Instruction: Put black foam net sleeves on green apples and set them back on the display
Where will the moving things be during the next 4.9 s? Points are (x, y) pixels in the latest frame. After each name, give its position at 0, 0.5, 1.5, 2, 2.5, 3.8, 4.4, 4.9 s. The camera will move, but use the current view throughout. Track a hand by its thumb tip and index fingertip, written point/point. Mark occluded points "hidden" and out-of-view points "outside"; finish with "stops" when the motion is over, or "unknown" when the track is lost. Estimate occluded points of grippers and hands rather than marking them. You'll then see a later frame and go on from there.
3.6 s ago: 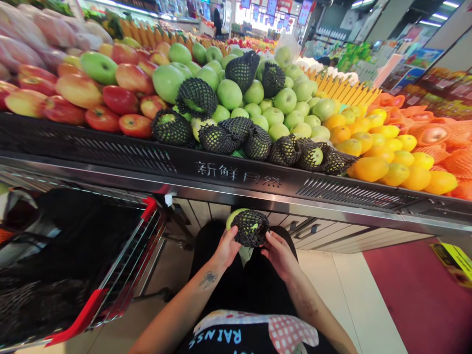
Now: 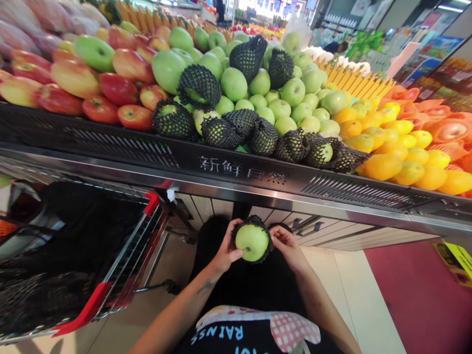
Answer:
green apple: (251, 242) (262, 245) hidden hidden (322, 96) (327, 102) stops
black foam net sleeve: (252, 239) (260, 240) hidden hidden (322, 96) (325, 104) stops
left hand: (243, 252)/(240, 222) (249, 245)/(253, 229) (224, 222)/(217, 216) unknown
right hand: (272, 234)/(269, 233) (263, 260)/(266, 230) unknown

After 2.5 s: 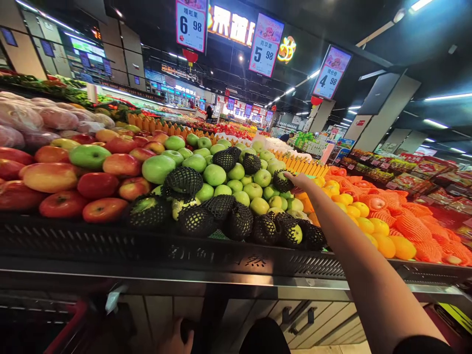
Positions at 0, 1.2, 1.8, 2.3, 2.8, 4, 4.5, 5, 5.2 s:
left hand: (186, 328)/(182, 319) outside/(138, 348) outside outside outside outside (219, 350)/(216, 346) unknown
right hand: (282, 173)/(290, 184) outside unknown

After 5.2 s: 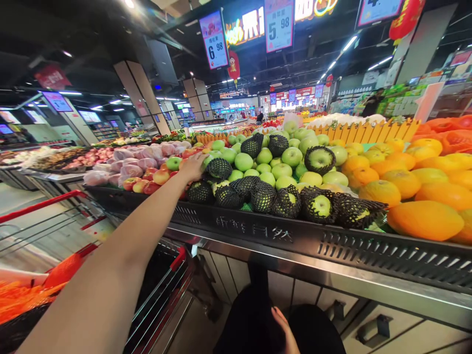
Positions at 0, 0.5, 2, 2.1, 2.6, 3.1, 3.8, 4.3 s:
green apple: (206, 161) hidden outside (243, 351) (243, 342) (243, 341) (242, 338) (246, 347)
black foam net sleeve: (270, 328) (271, 328) outside outside outside outside outside (250, 351)
right hand: (271, 329)/(273, 312) (272, 346)/(274, 314) outside outside (249, 345)/outside (249, 340)/(252, 326) (243, 344)/(246, 326) (248, 316)/(252, 328)

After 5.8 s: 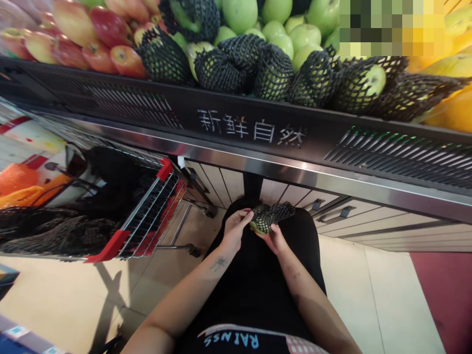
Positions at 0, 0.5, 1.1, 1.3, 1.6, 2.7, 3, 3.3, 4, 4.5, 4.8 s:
green apple: (260, 221) (260, 221) (254, 224) (254, 222) (253, 220) (259, 229) (258, 232) (257, 226) (267, 227) (266, 225) (262, 231)
black foam net sleeve: (270, 216) (265, 221) (255, 222) (255, 220) (254, 219) (263, 237) (264, 234) (262, 226) (271, 228) (263, 225) (261, 230)
left hand: (253, 212)/(250, 217) (252, 221)/(248, 224) (244, 217)/(249, 211) (242, 217)/(246, 211) (241, 216)/(246, 216) (254, 220)/(258, 224) (253, 219)/(259, 222) (247, 214)/(256, 217) (258, 219)/(259, 214) (252, 211)/(249, 218) (258, 211)/(250, 218)
right hand: (268, 223)/(264, 220) (266, 229)/(267, 219) (261, 233)/(266, 216) (261, 229)/(268, 221) (263, 227)/(268, 227) (275, 220)/(275, 224) (271, 216)/(270, 219) (285, 223)/(269, 219) (269, 230)/(267, 220) (268, 236)/(269, 209) (266, 239)/(264, 212)

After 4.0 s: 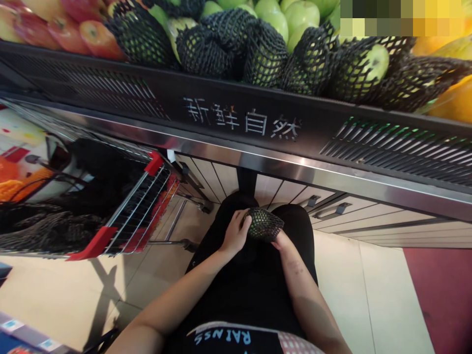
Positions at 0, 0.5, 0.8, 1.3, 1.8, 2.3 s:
green apple: (260, 223) (259, 221) (254, 228) (265, 218) (265, 219) (253, 212)
black foam net sleeve: (264, 224) (256, 221) (253, 227) (263, 218) (264, 219) (254, 212)
left hand: (250, 215)/(252, 210) (244, 208)/(241, 215) (250, 207)/(243, 214) (253, 228)/(248, 227) (258, 235)/(253, 202) (261, 227)/(242, 201)
right hand: (262, 227)/(260, 217) (260, 232)/(263, 205) (258, 236)/(257, 208) (272, 219)/(266, 215) (270, 218)/(267, 210) (268, 218)/(266, 212)

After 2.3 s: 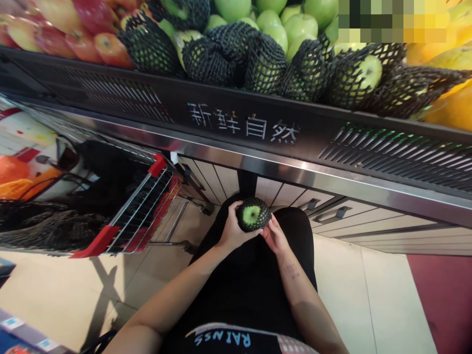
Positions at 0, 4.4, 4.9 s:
green apple: (252, 214) outside outside
black foam net sleeve: (254, 214) outside outside

